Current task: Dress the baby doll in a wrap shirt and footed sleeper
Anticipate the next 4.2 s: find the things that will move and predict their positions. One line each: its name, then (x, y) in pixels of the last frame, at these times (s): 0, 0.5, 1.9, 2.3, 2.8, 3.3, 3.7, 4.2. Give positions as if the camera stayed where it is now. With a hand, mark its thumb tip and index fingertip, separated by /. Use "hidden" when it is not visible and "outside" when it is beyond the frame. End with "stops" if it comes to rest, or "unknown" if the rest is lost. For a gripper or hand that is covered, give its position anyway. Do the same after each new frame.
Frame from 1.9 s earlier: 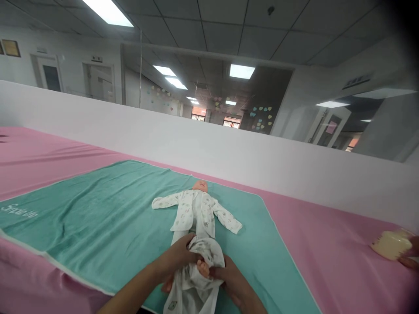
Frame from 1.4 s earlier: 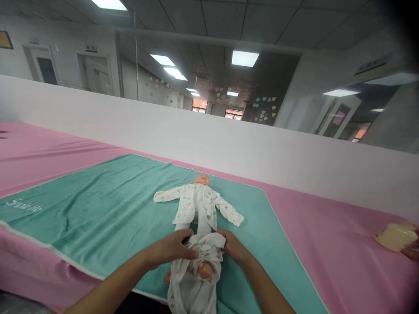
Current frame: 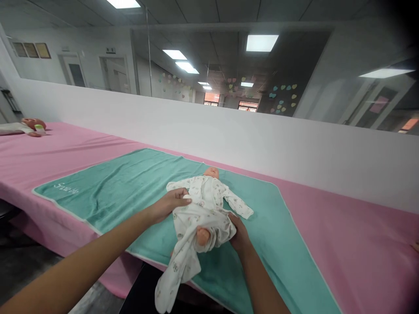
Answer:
white patterned baby pants: (195, 234) (189, 243) (173, 237) (168, 244) (175, 241) (179, 235) (183, 237) (180, 242)
left hand: (192, 200)/(186, 202) (196, 209)/(195, 211) (159, 223)/(150, 232) (155, 230)/(151, 234) (188, 216)/(179, 214) (197, 191)/(195, 199) (187, 213)/(190, 210) (199, 198)/(195, 204)
right hand: (229, 213)/(222, 211) (209, 218)/(208, 221) (189, 215)/(188, 207) (186, 215)/(187, 217) (188, 215)/(183, 214) (195, 222)/(189, 217) (194, 217)/(189, 212) (189, 227)/(183, 228)

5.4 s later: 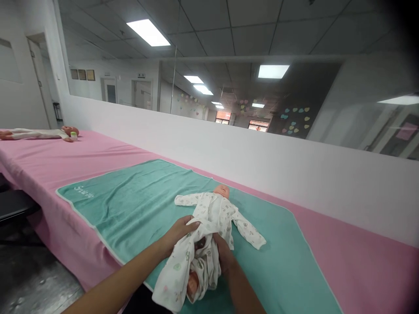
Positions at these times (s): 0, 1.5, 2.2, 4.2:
white patterned baby pants: (192, 260) (193, 259) (196, 259) (181, 264)
left hand: (200, 222)/(198, 227) (198, 225)/(200, 224) (200, 246)/(203, 216) (174, 251)/(187, 236)
right hand: (213, 230)/(201, 230) (192, 259)/(187, 243) (204, 237)/(198, 231) (186, 250)/(181, 249)

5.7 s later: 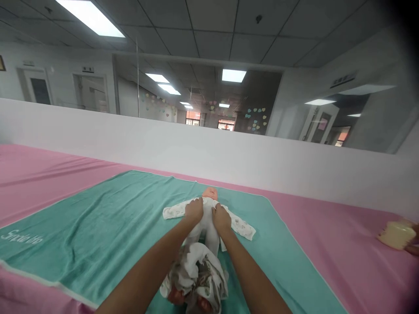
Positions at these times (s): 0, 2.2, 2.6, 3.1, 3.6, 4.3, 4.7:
baby doll: (207, 225) (207, 225) (207, 225) (207, 225) (207, 225) (209, 203) (210, 198)
white patterned baby pants: (198, 274) (194, 275) (198, 263) (199, 252) (201, 243) (202, 245) (205, 238)
right hand: (214, 207)/(216, 209) (216, 240)/(212, 235) (219, 235)/(211, 220) (220, 217)/(214, 209) (219, 208)/(213, 205) (222, 214)/(222, 219) (221, 216)/(216, 211)

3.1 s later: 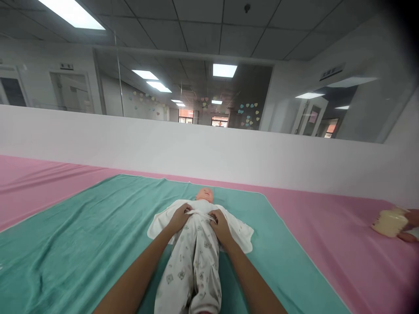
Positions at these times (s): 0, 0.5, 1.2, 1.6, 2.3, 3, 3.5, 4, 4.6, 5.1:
white patterned baby pants: (194, 262) (196, 250) (197, 253) (199, 244) (200, 245) (200, 248) (198, 254) (197, 253) (200, 241) (200, 244)
left hand: (189, 213)/(191, 212) (192, 207)/(194, 205) (187, 221)/(188, 223) (188, 230)/(195, 222) (187, 221)/(181, 221) (188, 221)/(185, 218) (190, 218)/(189, 217) (195, 207)/(193, 212) (196, 206)/(191, 210) (190, 201)/(190, 206)
right hand: (214, 222)/(208, 213) (213, 212)/(207, 209) (217, 218)/(217, 223) (215, 222)/(210, 216) (214, 227)/(211, 214) (216, 222)/(213, 220) (211, 220)/(213, 217) (208, 212)/(205, 214) (211, 202)/(211, 208) (213, 212)/(213, 217)

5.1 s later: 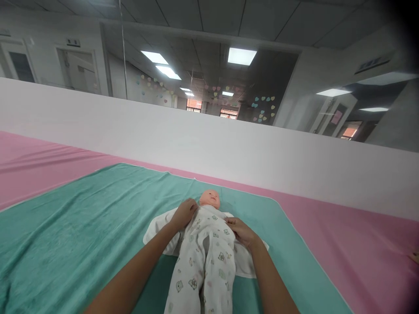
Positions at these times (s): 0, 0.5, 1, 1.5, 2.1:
baby doll: (208, 224) (208, 224) (207, 231) (208, 242) (209, 243)
white patterned baby pants: (205, 260) (205, 258) (204, 271) (205, 280) (208, 277)
left hand: (197, 205)/(196, 211) (193, 207)/(195, 211) (189, 221)/(192, 217) (197, 235)/(199, 222) outside
right hand: (224, 223)/(223, 229) (219, 209)/(219, 216) (229, 228)/(227, 224) (226, 239)/(221, 228) outside

